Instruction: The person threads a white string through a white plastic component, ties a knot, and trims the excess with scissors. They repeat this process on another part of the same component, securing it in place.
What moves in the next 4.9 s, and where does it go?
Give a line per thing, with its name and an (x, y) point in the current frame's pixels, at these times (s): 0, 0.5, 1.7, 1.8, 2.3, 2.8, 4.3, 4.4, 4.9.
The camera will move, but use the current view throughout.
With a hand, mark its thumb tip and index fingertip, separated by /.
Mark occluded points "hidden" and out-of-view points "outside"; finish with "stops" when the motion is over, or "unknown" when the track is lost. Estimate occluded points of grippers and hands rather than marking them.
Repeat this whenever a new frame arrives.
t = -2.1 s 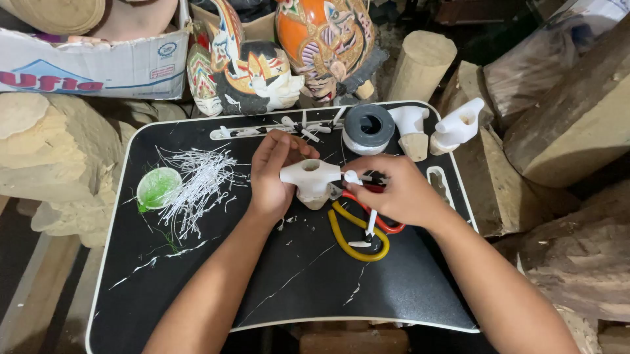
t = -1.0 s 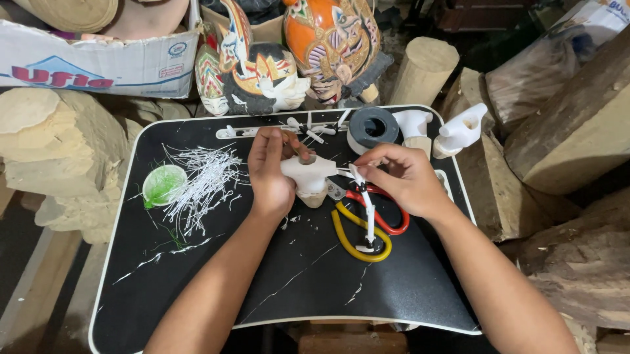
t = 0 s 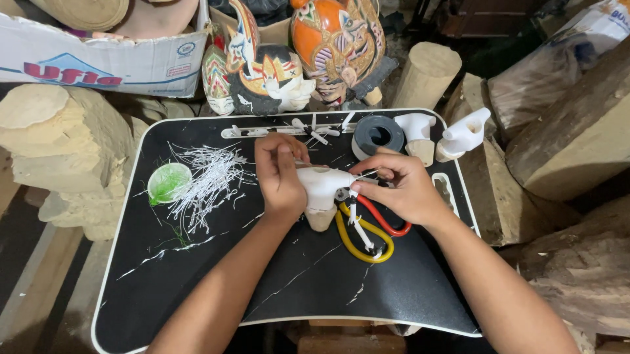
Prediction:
white string: (358, 177) (366, 180) (297, 177) (297, 177) (302, 177) (325, 159) (325, 157) (326, 159) (323, 166)
left hand: (279, 143)/(288, 149) (295, 165)/(302, 167) (265, 145)/(277, 156) (274, 141)/(284, 151) (304, 155)/(324, 151) (305, 160)/(326, 157) (324, 162)/(334, 147) (324, 161)/(337, 150) (287, 136)/(294, 137)
right hand: (354, 190)/(353, 172) (346, 201)/(348, 177) (346, 190)/(350, 169) stops

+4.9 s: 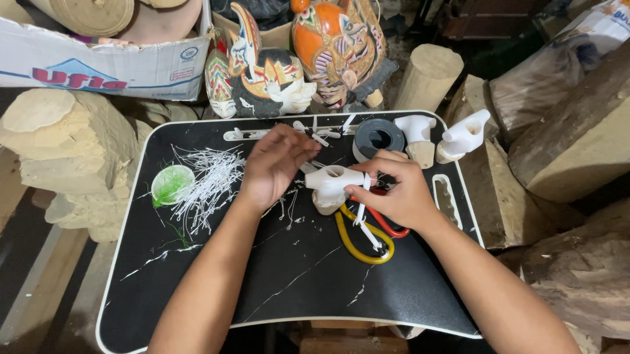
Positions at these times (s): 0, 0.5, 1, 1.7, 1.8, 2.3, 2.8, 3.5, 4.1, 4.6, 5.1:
white string: (323, 167) (317, 165) (317, 170) (322, 169) (322, 169) (312, 163) (317, 164) (337, 164) (342, 164) (345, 166) (350, 168)
left hand: (288, 137)/(295, 139) (310, 158)/(314, 173) (308, 174)/(326, 167) (321, 176)/(323, 167) (321, 173)/(322, 168) (311, 162)/(320, 156) (315, 161)/(316, 165) (334, 175)/(338, 168) (343, 173)/(332, 164) (345, 182)/(338, 169) (345, 180)/(342, 170)
right hand: (347, 189)/(351, 172) (350, 187)/(354, 170) (348, 189)/(352, 171) (344, 191)/(350, 171) (345, 188)/(351, 171) (343, 185)/(350, 168) (343, 186)/(351, 170) (342, 188)/(350, 169) (353, 176)/(349, 158) (351, 170)/(347, 166) (360, 166)/(353, 158)

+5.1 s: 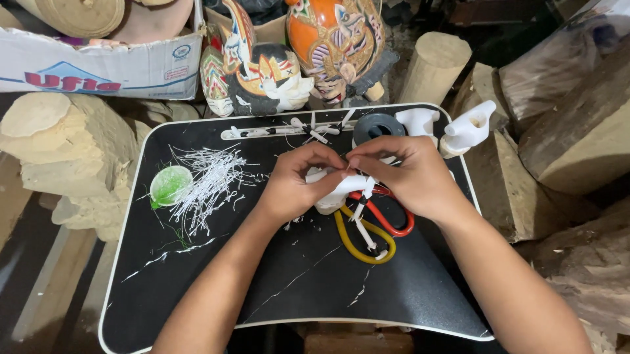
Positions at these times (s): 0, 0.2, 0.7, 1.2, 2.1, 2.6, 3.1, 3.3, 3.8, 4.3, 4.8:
left hand: (344, 177)/(341, 167) (343, 178)/(341, 170) (343, 180)/(343, 170) (341, 177)/(339, 169) (344, 178)/(340, 166) (342, 178)/(342, 170) (342, 180)/(343, 171) (343, 178)/(344, 167) (334, 162)/(343, 163) (338, 167)/(339, 160) (338, 167)/(342, 158)
right hand: (359, 163)/(351, 154) (358, 160)/(349, 152) (355, 159)/(348, 153) (385, 198)/(371, 181) (354, 177)/(354, 156) (354, 164)/(350, 156) (356, 158)/(351, 152) (351, 168)/(350, 161) (343, 174)/(340, 180) (348, 170)/(350, 171) (353, 169)/(350, 162)

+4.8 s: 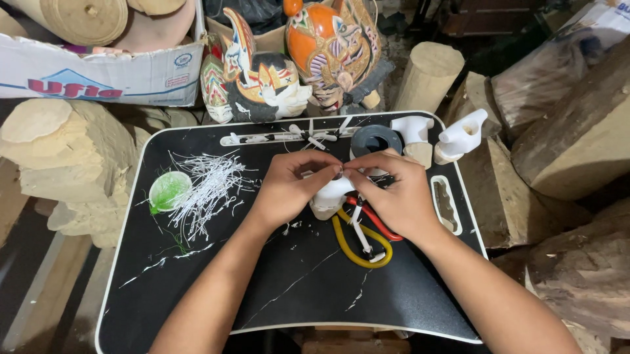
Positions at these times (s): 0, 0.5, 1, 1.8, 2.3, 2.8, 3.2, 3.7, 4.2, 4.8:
left hand: (335, 172)/(339, 164) (336, 172)/(338, 163) (336, 171)/(340, 164) (333, 170)/(331, 151) (335, 170)/(324, 157) (341, 172)/(322, 167) (342, 172)/(335, 158) (338, 179)/(342, 170) (338, 178)/(342, 170) (335, 170)/(338, 162)

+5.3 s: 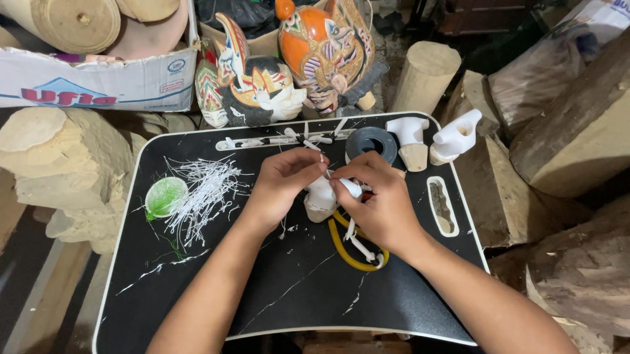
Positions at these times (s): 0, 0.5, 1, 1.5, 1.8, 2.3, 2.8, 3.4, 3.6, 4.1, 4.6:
white puppet torso: (321, 195) (322, 194) (322, 185) (318, 182) (314, 179) (310, 181) (318, 191) (314, 188) stops
white jointed puppet arm: (351, 233) (353, 233) (346, 227) (336, 222) (331, 219) (337, 217) (339, 224) (336, 219) stops
white string: (325, 167) (327, 167) (311, 164) (305, 162) (358, 185) (352, 181) (354, 185) (347, 177) stops
left hand: (326, 168)/(326, 159) (323, 163)/(326, 157) (343, 206)/(333, 159) (338, 199)/(328, 161) (335, 196)/(324, 155) (333, 196)/(322, 154) (345, 200)/(343, 173) (335, 193)/(334, 174) stops
right hand: (335, 181)/(331, 177) (340, 178)/(334, 176) (349, 175)/(343, 155) (360, 199)/(353, 183) (354, 194)/(355, 186) (351, 189)/(347, 181) (348, 190)/(347, 185) (359, 177)/(357, 173) (363, 174)/(361, 167) (382, 165)/(367, 158) (375, 178)/(368, 171)

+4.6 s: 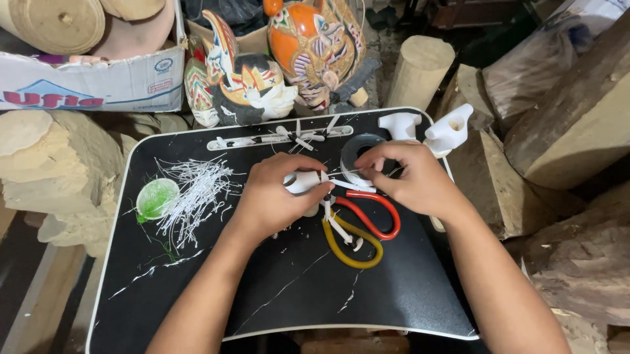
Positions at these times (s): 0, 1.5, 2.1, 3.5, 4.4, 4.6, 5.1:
white puppet torso: (304, 183) (305, 183) (305, 182) (284, 186) (258, 187) stops
white jointed puppet arm: (329, 214) (332, 214) (341, 211) (323, 218) (298, 220) (296, 217) (289, 214)
white string: (339, 174) (335, 173) (333, 176) (336, 163) (320, 171) (296, 176) (294, 177)
left hand: (325, 188)/(323, 170) (325, 188)/(326, 170) (326, 190)/(325, 173) (299, 186)/(310, 177) (277, 191)/(279, 183) (276, 184)/(277, 177) (276, 186)/(276, 178)
right hand: (368, 174)/(360, 167) (363, 175)/(348, 150) (339, 180)/(335, 174) (366, 155)/(358, 152) (358, 161)/(355, 158) (362, 169)/(357, 158) (359, 244)/(349, 199)

